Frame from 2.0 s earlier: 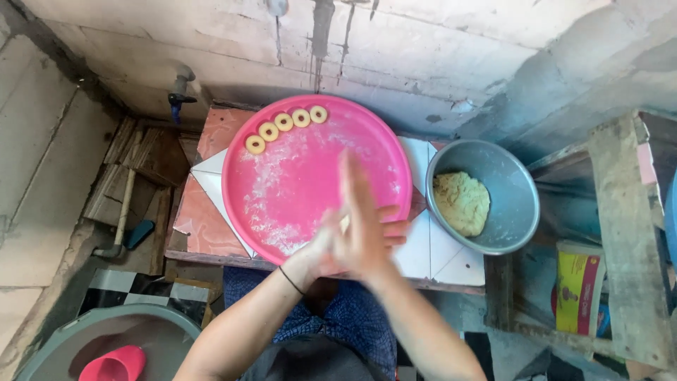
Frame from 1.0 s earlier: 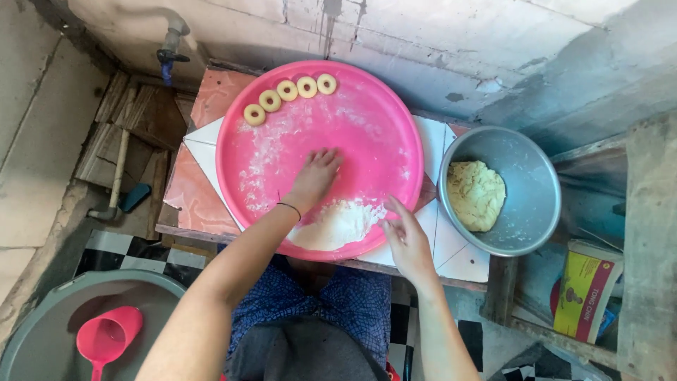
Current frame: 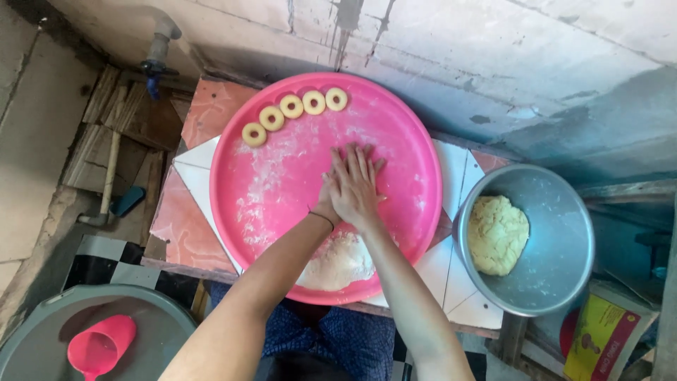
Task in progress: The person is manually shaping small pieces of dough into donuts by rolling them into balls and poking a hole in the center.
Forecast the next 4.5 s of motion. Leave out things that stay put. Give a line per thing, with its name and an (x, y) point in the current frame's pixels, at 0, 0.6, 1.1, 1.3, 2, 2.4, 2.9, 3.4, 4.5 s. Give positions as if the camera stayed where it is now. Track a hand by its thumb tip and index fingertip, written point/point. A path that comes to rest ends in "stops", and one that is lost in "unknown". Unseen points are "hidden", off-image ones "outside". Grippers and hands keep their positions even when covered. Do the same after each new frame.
small piece of yellow dough: hidden (340, 189) (353, 181) (356, 189) (365, 187) (362, 184) (361, 187) stops
left hand: (381, 201)/(374, 160) (305, 185)/(303, 167) stops
right hand: (326, 173)/(334, 146) (340, 195)/(351, 182) (349, 188)/(358, 174) (352, 196)/(359, 193) (356, 190)/(365, 184) (354, 188)/(366, 183) (357, 190)/(366, 188) (356, 199)/(364, 181) (351, 191)/(360, 176)

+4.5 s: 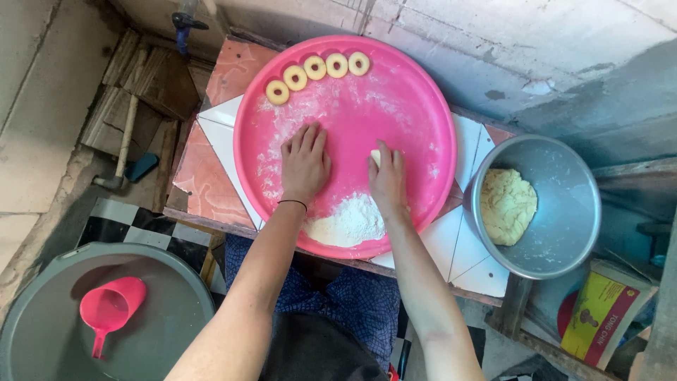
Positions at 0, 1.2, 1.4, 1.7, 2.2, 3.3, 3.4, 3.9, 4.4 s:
small piece of yellow dough: (377, 159) (364, 147) (352, 154) (343, 147) (366, 139) (372, 158) (374, 153) stops
right hand: (368, 158)/(377, 144) (368, 157)/(378, 147) (361, 162)/(367, 135) (342, 157)/(346, 141) (359, 143)/(370, 126) (364, 157)/(373, 145) (365, 155)/(375, 147) (366, 151)/(379, 141) (366, 155)/(378, 142)

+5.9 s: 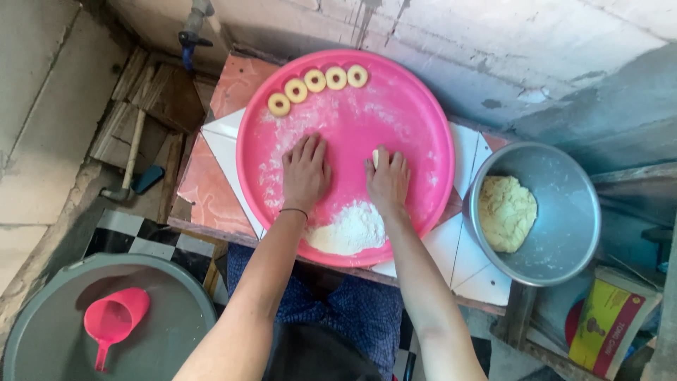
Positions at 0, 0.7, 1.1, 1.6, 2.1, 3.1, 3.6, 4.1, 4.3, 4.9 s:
small piece of yellow dough: (377, 159) (381, 157) (373, 154) (373, 157) (377, 161) (370, 160) (366, 184) (363, 212) (368, 222) (383, 254)
left hand: (325, 160)/(326, 141) (325, 160)/(325, 141) (325, 160)/(325, 141) (325, 160)/(326, 141) (325, 159)/(326, 140) (325, 159)/(326, 140) (324, 160)/(326, 143) (347, 179)/(383, 198) (344, 178)/(383, 213) (371, 231)/(396, 208)
right hand: (367, 160)/(380, 149) (371, 155)/(386, 145) (367, 158)/(379, 142) (366, 159)/(377, 146) (365, 158)/(380, 150) (360, 162)/(373, 153) (373, 186)/(370, 161) (367, 234)/(379, 200) (370, 251)/(388, 210) (398, 271)/(404, 247)

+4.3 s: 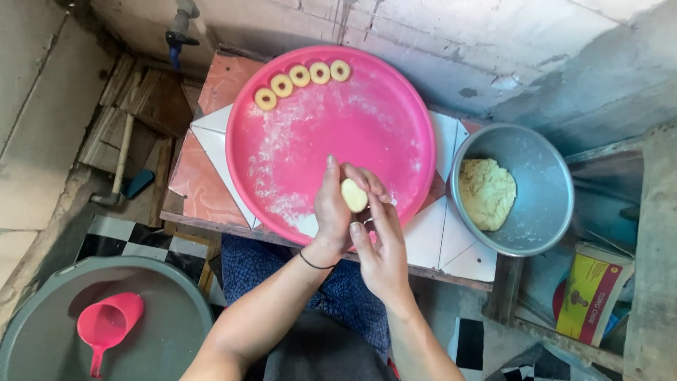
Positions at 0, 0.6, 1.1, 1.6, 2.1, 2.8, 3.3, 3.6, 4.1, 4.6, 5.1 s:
small piece of yellow dough: (354, 195) (370, 224) (352, 272) (340, 287) (342, 289) (339, 296) (359, 284) (346, 282) (348, 265) (349, 276) (340, 267)
left hand: (329, 154)/(367, 186) (357, 202)/(380, 181) (351, 248)/(373, 223) (335, 251)/(360, 248) (338, 261)/(370, 253) (331, 256)/(366, 250) (346, 274)/(368, 249) (334, 255)/(365, 240) (321, 236)/(356, 228) (342, 240)/(377, 231) (339, 244)/(349, 215)
right hand: (357, 222)/(372, 183) (384, 237)/(387, 213) (342, 282)/(365, 259) (331, 308)/(353, 282) (342, 315)/(361, 290) (337, 312)/(345, 289) (374, 283)/(368, 258) (354, 284)/(358, 259) (336, 273)/(341, 260) (333, 290)/(351, 263) (369, 289)/(366, 291)

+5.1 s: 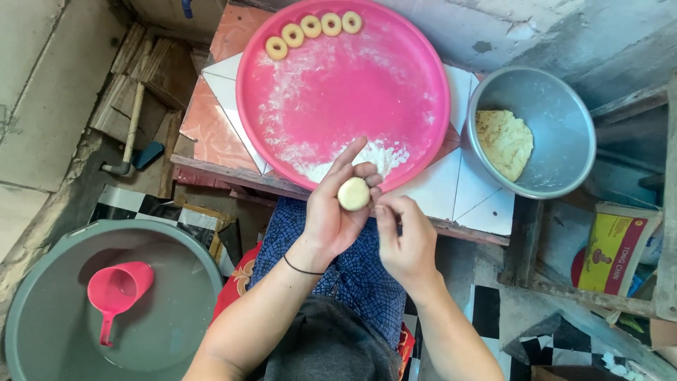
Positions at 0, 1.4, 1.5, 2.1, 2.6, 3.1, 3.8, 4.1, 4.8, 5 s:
small piece of yellow dough: (353, 194) (345, 182) (349, 178) (348, 152) (348, 147) (364, 136) (358, 142) (360, 139) (364, 149) (366, 151)
left hand: (352, 167)/(362, 140) (338, 150)/(363, 138) (341, 150)/(367, 139) (339, 122)/(367, 112) (340, 115)/(367, 107) (352, 102)/(375, 106) (348, 105)/(358, 122) (349, 104)/(362, 128) (354, 123)/(358, 139) (358, 124)/(360, 140)
right hand: (384, 205)/(381, 209) (367, 195)/(345, 179) (368, 197)/(347, 180) (369, 175)/(350, 154) (373, 161)/(353, 141) (361, 143)/(367, 131) (351, 149)/(354, 146) (354, 146)/(355, 144) (358, 153)/(360, 151) (360, 155)/(362, 152)

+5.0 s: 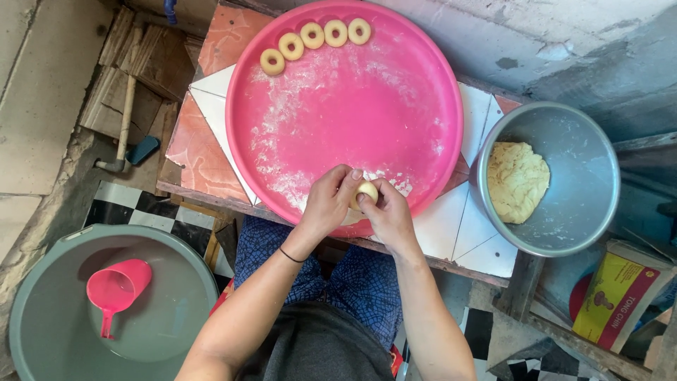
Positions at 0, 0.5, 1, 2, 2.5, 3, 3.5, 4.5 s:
left hand: (358, 171)/(360, 183) (361, 181)/(360, 178) (357, 194)/(372, 188) (346, 176)/(367, 182) (347, 172)/(370, 182) (348, 171)/(370, 183) (346, 169)/(372, 178) (336, 160)/(363, 157)
right hand: (359, 196)/(362, 191) (365, 200)/(367, 180) (372, 190)/(369, 177) (369, 189)/(369, 162) (371, 191)/(373, 163) (375, 191)/(376, 164) (372, 190)/(372, 164) (378, 188)/(371, 168)

